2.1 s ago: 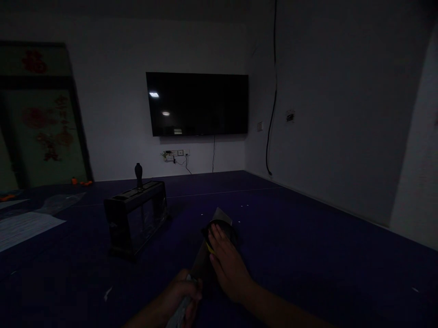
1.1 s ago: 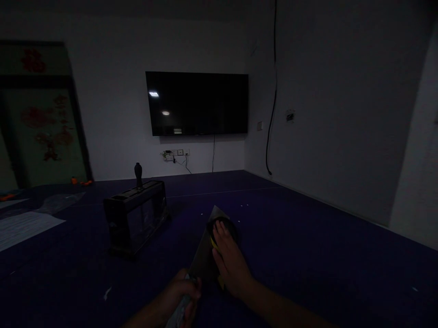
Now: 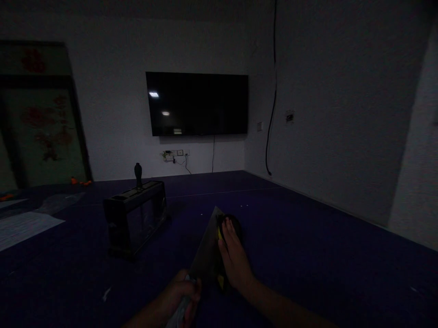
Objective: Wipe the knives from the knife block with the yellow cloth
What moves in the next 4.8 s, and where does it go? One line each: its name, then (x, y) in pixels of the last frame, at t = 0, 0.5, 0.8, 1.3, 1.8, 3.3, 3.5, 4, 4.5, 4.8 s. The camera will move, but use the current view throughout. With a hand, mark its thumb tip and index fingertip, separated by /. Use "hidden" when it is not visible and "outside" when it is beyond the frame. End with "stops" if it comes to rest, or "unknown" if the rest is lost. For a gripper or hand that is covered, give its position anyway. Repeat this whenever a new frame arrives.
left hand: (198, 293)/(197, 295) (199, 297)/(201, 289) (199, 297)/(200, 292) (196, 294)/(199, 290) (198, 296)/(202, 292) (200, 301)/(200, 298) (197, 302)/(202, 295) (200, 303)/(200, 302) (199, 286)/(193, 299) (196, 283)/(189, 307)
right hand: (220, 241)/(222, 221) (215, 250)/(213, 228) (217, 245)/(217, 224) (224, 237)/(226, 219) (215, 249)/(213, 228) unknown

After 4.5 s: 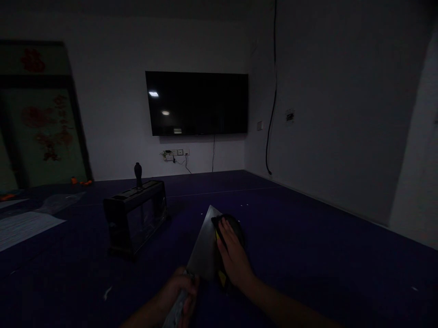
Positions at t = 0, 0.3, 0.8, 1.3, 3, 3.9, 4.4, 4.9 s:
steel cleaver with silver handle: (201, 259) (198, 255) (190, 249) (192, 248) (117, 178) (125, 173) (140, 170) (148, 167)
yellow and dark grey cloth: (226, 246) (223, 246) (219, 248) (222, 255) (224, 265) stops
left hand: (199, 285)/(193, 298) (196, 282)/(189, 306) (187, 270)/(186, 279) (187, 271)/(186, 280) (104, 176)/(73, 187) (127, 158)/(95, 156) (125, 159)/(126, 151) (149, 142)/(151, 148)
right hand: (218, 241)/(218, 223) (215, 244)/(213, 226) (212, 259)/(200, 251) (210, 250)/(208, 259) (215, 249)/(210, 260) (213, 250)/(209, 260) stops

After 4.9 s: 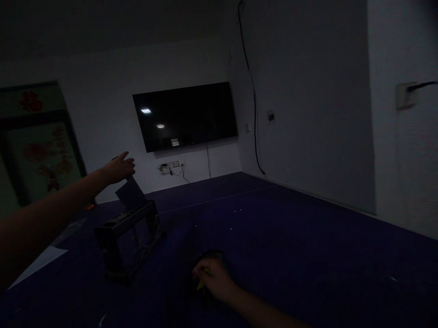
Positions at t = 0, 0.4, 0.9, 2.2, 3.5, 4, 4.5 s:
steel cleaver with silver handle: (130, 193) (136, 197) (143, 196) (139, 196) stops
yellow and dark grey cloth: (205, 279) (205, 281) (203, 279) (202, 276) (192, 279) (195, 278) (197, 277)
honing steel with black handle: (123, 194) (123, 194) (123, 194) (108, 167) (189, 273) (188, 275) (190, 268)
left hand: (127, 171)/(130, 176) (141, 180)/(142, 187) (146, 198)/(148, 204) (120, 143)/(119, 141) (199, 326)/outside (193, 323)/(203, 316) (192, 290)/(192, 304)
right hand: (193, 268)/(191, 279) (193, 271)/(191, 280) (192, 273)/(190, 280) (189, 276)/(188, 282) (194, 262)/(188, 269) unknown

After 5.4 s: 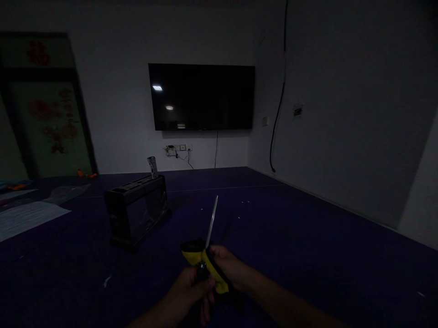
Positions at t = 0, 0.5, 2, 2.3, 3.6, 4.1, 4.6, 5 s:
left hand: (215, 278)/(213, 300) (213, 275)/(212, 297) (214, 275)/(212, 292) (214, 274)/(211, 290) (216, 275)/(212, 291) (216, 278)/(212, 291) (217, 285)/(212, 288) (214, 285)/(211, 287)
right hand: (200, 257)/(196, 262) (201, 258)/(196, 264) (202, 260)/(199, 263) (202, 255)/(197, 266) (205, 244)/(199, 251) (204, 247)/(200, 253) (206, 244)/(200, 250) (206, 246)/(200, 255)

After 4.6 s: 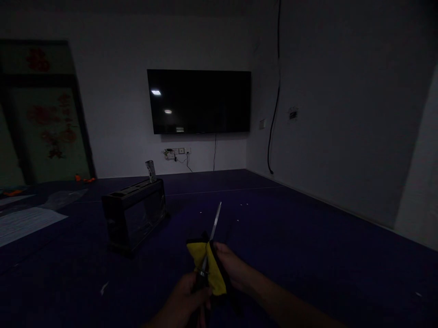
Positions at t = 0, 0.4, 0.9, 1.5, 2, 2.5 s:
yellow and dark grey cloth: (209, 265) (208, 268) (208, 266) (210, 262) (212, 257) (212, 253)
left hand: (215, 289)/(210, 293) (212, 289)/(209, 291) (213, 279)/(210, 289) (215, 281)/(211, 293) (215, 284)/(213, 292) (215, 285)/(210, 293)
right hand: (204, 247)/(198, 254) (203, 249)/(198, 258) (205, 248)/(200, 253) (207, 244)/(202, 249) (210, 240)/(205, 245) (212, 236)/(205, 242)

